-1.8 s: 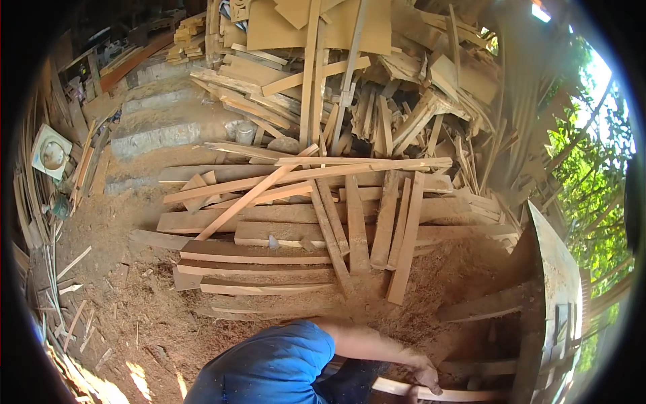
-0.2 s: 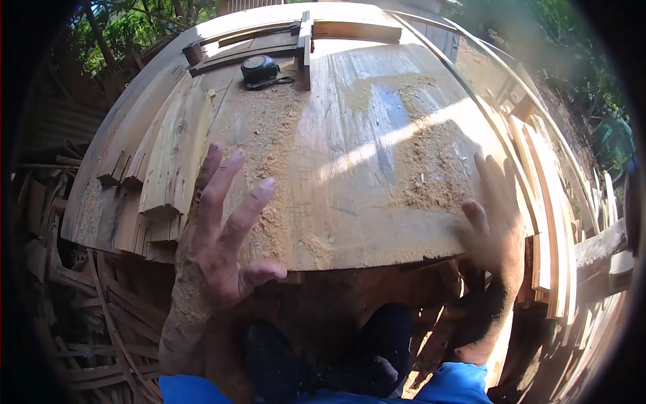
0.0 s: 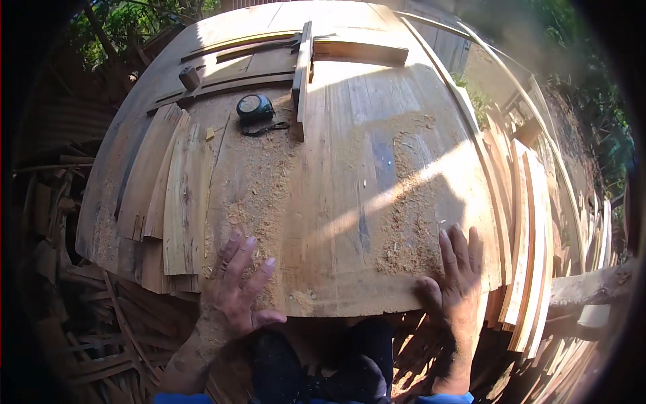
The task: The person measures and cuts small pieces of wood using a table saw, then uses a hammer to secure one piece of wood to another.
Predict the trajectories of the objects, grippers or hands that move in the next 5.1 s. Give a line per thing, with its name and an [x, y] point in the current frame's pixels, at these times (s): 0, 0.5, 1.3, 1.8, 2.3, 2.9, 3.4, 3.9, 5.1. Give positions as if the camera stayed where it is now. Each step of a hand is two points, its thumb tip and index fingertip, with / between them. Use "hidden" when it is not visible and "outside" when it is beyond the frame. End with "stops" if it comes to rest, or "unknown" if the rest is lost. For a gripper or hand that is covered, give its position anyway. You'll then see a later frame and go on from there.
yellow ruler strip: hidden [116, 156] [117, 166] [308, 94] [378, 46] [362, 55] [363, 54] [353, 52] [347, 49]
short notched wooden block: [360, 52] [360, 52] [360, 52] [378, 117] [393, 144] stops
dark wooden clamp knob: [189, 78] [189, 78] [189, 78] [189, 78] [189, 78] [180, 98] [182, 83] [188, 77] [188, 77]
left hand: [286, 320]/[270, 261] [282, 294]/[265, 252] [130, 192]/[127, 198] [360, 156]/[351, 165] [255, 80]/[250, 70] [187, 101]/[185, 103] [187, 98]/[181, 99] [251, 103]/[255, 79] [253, 111]/[257, 80]
right hand: [414, 281]/[441, 235] [416, 266]/[432, 232] [384, 90]/[388, 58] [397, 117]/[383, 98] [389, 66]/[387, 67] [366, 69]/[361, 65] [366, 69]/[361, 65] [362, 66]/[357, 62] [358, 64]/[355, 59]

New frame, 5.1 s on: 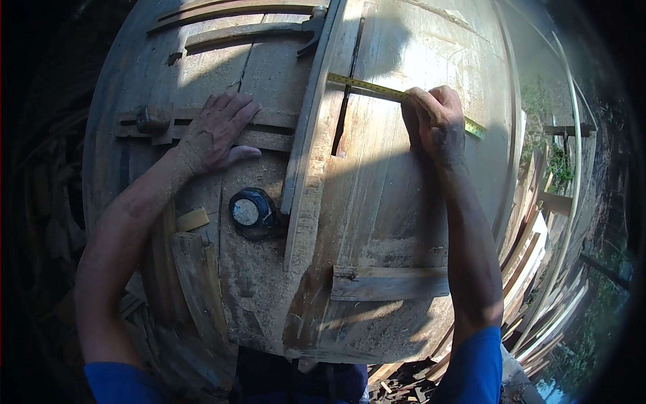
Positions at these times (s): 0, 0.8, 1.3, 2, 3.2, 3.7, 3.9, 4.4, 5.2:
wooden saw fence with slotted arms: [314, 99] [315, 102] [312, 106] [312, 106] [297, 110] [302, 109] [301, 109] [305, 110] [298, 105]
left hand: [251, 152]/[255, 103] [250, 149]/[256, 101] [247, 148]/[257, 100] [194, 105]/[192, 66] [154, 105]/[143, 109] [156, 113]/[152, 95] [162, 108]/[151, 105] [163, 106]/[151, 105] [161, 99]/[144, 109]

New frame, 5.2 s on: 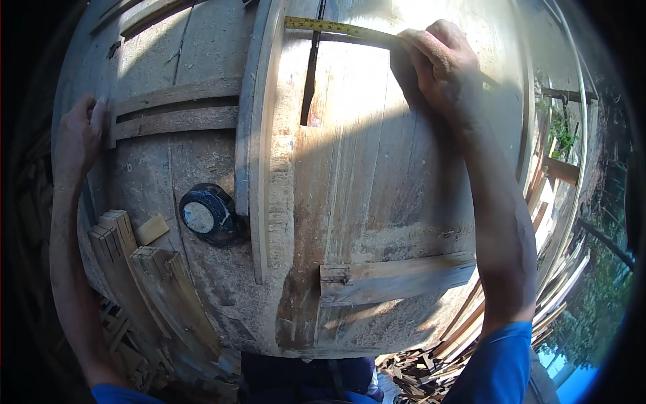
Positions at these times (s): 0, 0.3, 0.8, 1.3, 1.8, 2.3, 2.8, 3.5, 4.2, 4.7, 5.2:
yellow ruler strip: [394, 39] [400, 42] [393, 40] [394, 38] [395, 39] [404, 19] [398, 12] [399, 3] [400, 5] [396, 1] outside
wooden saw fence with slotted arms: [261, 69] [274, 63] [269, 64] [267, 64] [267, 61] [268, 54] [267, 54] [266, 49] [273, 34] stops
left hand: [104, 97]/[92, 112] [105, 104]/[99, 116] [97, 102]/[94, 114] [100, 94]/[92, 122] [96, 112]/[89, 116] [99, 124]/[99, 103] [110, 110]/[97, 104] [111, 95]/[98, 113] [109, 95]/[98, 111] [100, 97]/[93, 112] [119, 97]/[113, 99]
right hand: [411, 43]/[405, 33] [412, 46]/[411, 40] [408, 42]/[407, 34] [406, 42]/[407, 34] [408, 43]/[406, 37] [418, 29]/[413, 20] [412, 22]/[406, 13] [412, 12]/[405, 4] [412, 13]/[406, 6] [410, 12]/[403, 4] [437, 23]/[435, 14]

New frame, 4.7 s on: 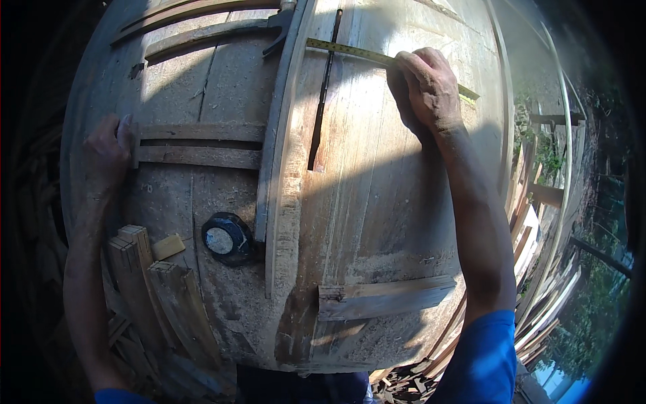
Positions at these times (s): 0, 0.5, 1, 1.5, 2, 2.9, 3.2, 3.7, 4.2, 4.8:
yellow ruler strip: [393, 63] [425, 63] [190, 189] [155, 183] stops
short notched wooden block: [388, 300] [388, 300] [388, 300] [388, 300] [388, 300] [388, 300] [388, 300] [380, 280] [388, 284] [420, 319]
left hand: [124, 117]/[116, 130] [144, 122]/[138, 122] [90, 314]/[73, 298] [244, 256]/[238, 215] [175, 221]/[172, 176] [272, 388]/[266, 383] outside/[271, 403] outside outside outside
right hand: [404, 67]/[399, 59] [426, 78]/[425, 70] [187, 219]/[174, 194] [397, 317]/[408, 296] [479, 383]/[497, 386] [480, 385]/[492, 381] [459, 363]/[477, 361] [391, 266]/[395, 241] [396, 267]/[392, 251] [415, 317]/[409, 287]

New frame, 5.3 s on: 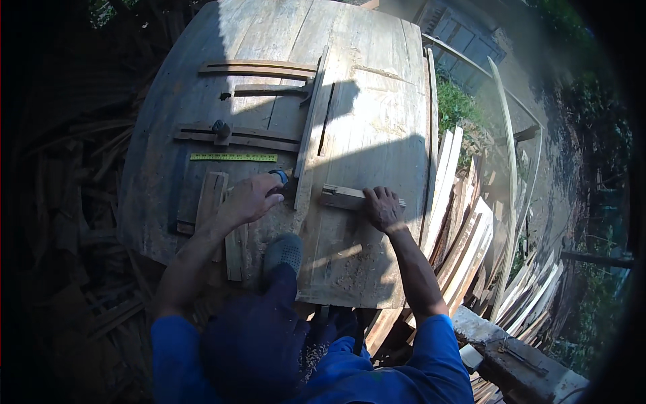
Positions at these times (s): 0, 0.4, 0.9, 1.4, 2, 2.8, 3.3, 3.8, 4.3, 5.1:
short notched wooden block: [362, 200] [360, 182] [357, 173] [353, 206] [342, 238] [355, 252] [357, 245] [368, 285] hidden hidden
black tape measure: [278, 179] [296, 163] [304, 161] [277, 181] [277, 181] [277, 181] hidden hidden hidden hidden
left hand: [281, 203]/[278, 190] [310, 176]/[313, 159] [318, 167]/[320, 161] [207, 223]/[186, 208] [212, 234]/[189, 221] [229, 164]/[229, 144] [306, 205]/[311, 205] [323, 278]/[326, 272] [338, 348]/[331, 335] [366, 391]/[365, 383]
right hand: [369, 208]/[366, 192] [366, 188]/[364, 181] [359, 182]/[357, 164] [361, 217]/[359, 195] [345, 253]/[351, 228] [326, 244]/[339, 230] [332, 237]/[346, 225] [314, 340]/[319, 334] [220, 366]/[217, 362] [282, 403]/[280, 399]

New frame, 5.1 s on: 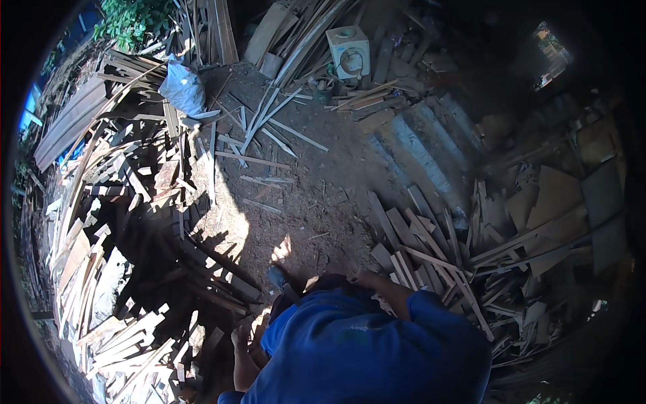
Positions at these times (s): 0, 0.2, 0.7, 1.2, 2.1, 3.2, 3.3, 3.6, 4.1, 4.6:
left hand: [244, 320]/[247, 324] [203, 264]/[205, 270] [287, 196]/[287, 194] [277, 152]/[274, 156] [318, 120]/[312, 120] [401, 136]/[397, 136] [400, 134]/[396, 133] [402, 132]/[398, 130] [386, 132]/[382, 131] [392, 160]/[396, 159]
right hand: [350, 285]/[349, 281] [359, 264]/[362, 261] [365, 228]/[363, 226] [362, 198]/[366, 201] [338, 193]/[341, 197] [377, 198]/[377, 199] [382, 196]/[382, 197] [410, 189]/[410, 194] [388, 198]/[389, 200] [398, 198]/[403, 199]

